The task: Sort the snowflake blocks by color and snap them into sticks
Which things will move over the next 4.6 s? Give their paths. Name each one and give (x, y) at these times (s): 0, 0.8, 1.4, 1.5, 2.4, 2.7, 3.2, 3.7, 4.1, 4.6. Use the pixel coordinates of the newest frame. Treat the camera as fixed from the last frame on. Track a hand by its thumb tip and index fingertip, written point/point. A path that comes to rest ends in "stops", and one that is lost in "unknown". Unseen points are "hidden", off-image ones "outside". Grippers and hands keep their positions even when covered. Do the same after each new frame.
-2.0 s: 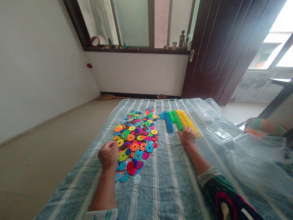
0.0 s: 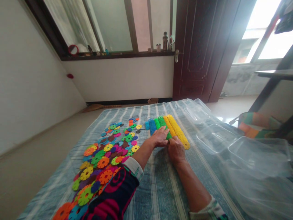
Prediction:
right hand: (170, 142)/(169, 145) (173, 142)/(170, 143) (172, 141)/(169, 140) (172, 141)/(169, 139) (171, 141)/(168, 140) (171, 141)/(168, 139) (171, 141)/(168, 140) (171, 141)/(168, 140) (171, 140)/(170, 138) (172, 141)/(172, 136)

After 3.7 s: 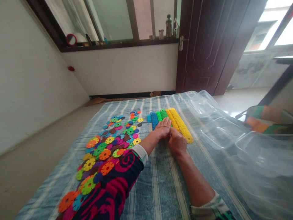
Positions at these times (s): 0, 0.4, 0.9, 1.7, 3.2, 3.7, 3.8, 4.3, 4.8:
green snowflake disc: hidden hidden hidden hidden (101, 154) (101, 154) (101, 154) (100, 155) (93, 158)
long green snowflake stick: (165, 117) (167, 121) (168, 124) stops
left hand: (172, 131)/(170, 121) (171, 130)/(169, 121) (169, 133)/(168, 126) (169, 133)/(169, 125) (94, 155)/(97, 151) (96, 158)/(101, 151) (101, 158)/(106, 149) (103, 157)/(107, 152) (108, 151)/(113, 152)
right hand: (172, 135)/(170, 134) (173, 134)/(172, 132) (174, 135)/(173, 130) (173, 135)/(174, 128) (168, 144)/(169, 148) (168, 145)/(169, 148) (168, 145)/(169, 148) (169, 145)/(169, 147) (157, 150)/(156, 148)

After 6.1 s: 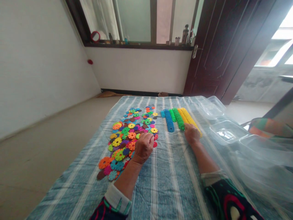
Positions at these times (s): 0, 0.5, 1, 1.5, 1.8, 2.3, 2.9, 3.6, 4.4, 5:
green snowflake disc: hidden hidden (127, 132) (127, 132) (130, 132) (130, 133) (158, 140) (182, 128) hidden hidden
left hand: (153, 137)/(154, 140) (142, 133)/(144, 133) (122, 135)/(124, 132) (127, 137)/(127, 134) (130, 136)/(131, 131) (126, 130)/(128, 135) (157, 138)/(156, 142) (140, 132)/(142, 130) (129, 137)/(130, 136) (131, 139)/(131, 137)
right hand: (185, 126)/(184, 125) (179, 129)/(178, 126) (178, 132)/(177, 131) (177, 132)/(176, 132) (176, 132)/(176, 133) (175, 131)/(174, 134) (160, 140)/(157, 142) (186, 127)/(185, 128) (185, 129)/(184, 130) (183, 129)/(182, 129)

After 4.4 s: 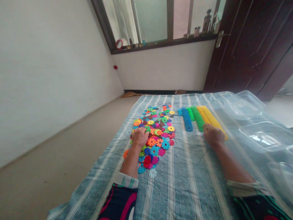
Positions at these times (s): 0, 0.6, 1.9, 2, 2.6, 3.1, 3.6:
green snowflake disc: (148, 129) (147, 128) (196, 125) (203, 128) (203, 128) hidden hidden
left hand: (147, 132)/(148, 131) (149, 134)/(149, 132) (168, 131)/(167, 133) (165, 130)/(165, 132) (141, 127)/(142, 126) (147, 131)/(150, 128) (152, 125)/(153, 125)
right hand: (205, 127)/(204, 128) (203, 127)/(201, 128) (197, 125)/(195, 127) (207, 124)/(204, 126) (206, 128)/(206, 125) (204, 127)/(203, 127) (198, 126)/(196, 124)

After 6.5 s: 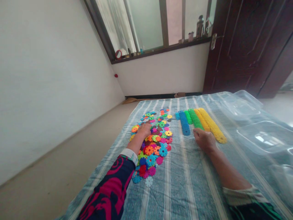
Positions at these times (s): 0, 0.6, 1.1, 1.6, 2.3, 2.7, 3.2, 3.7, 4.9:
yellow snowflake disc: hidden hidden (181, 133) (214, 133) (226, 137) hidden hidden hidden hidden
yellow snowflake disc: hidden hidden hidden hidden hidden hidden hidden (184, 132) (223, 138)
right hand: (194, 132)/(194, 131) (194, 131)/(193, 132) (184, 134)/(182, 134) (212, 131)/(212, 134) (224, 137)/(222, 136) (211, 131)/(210, 132) (200, 132)/(199, 133) (186, 133)/(185, 134) (224, 134)/(221, 133)

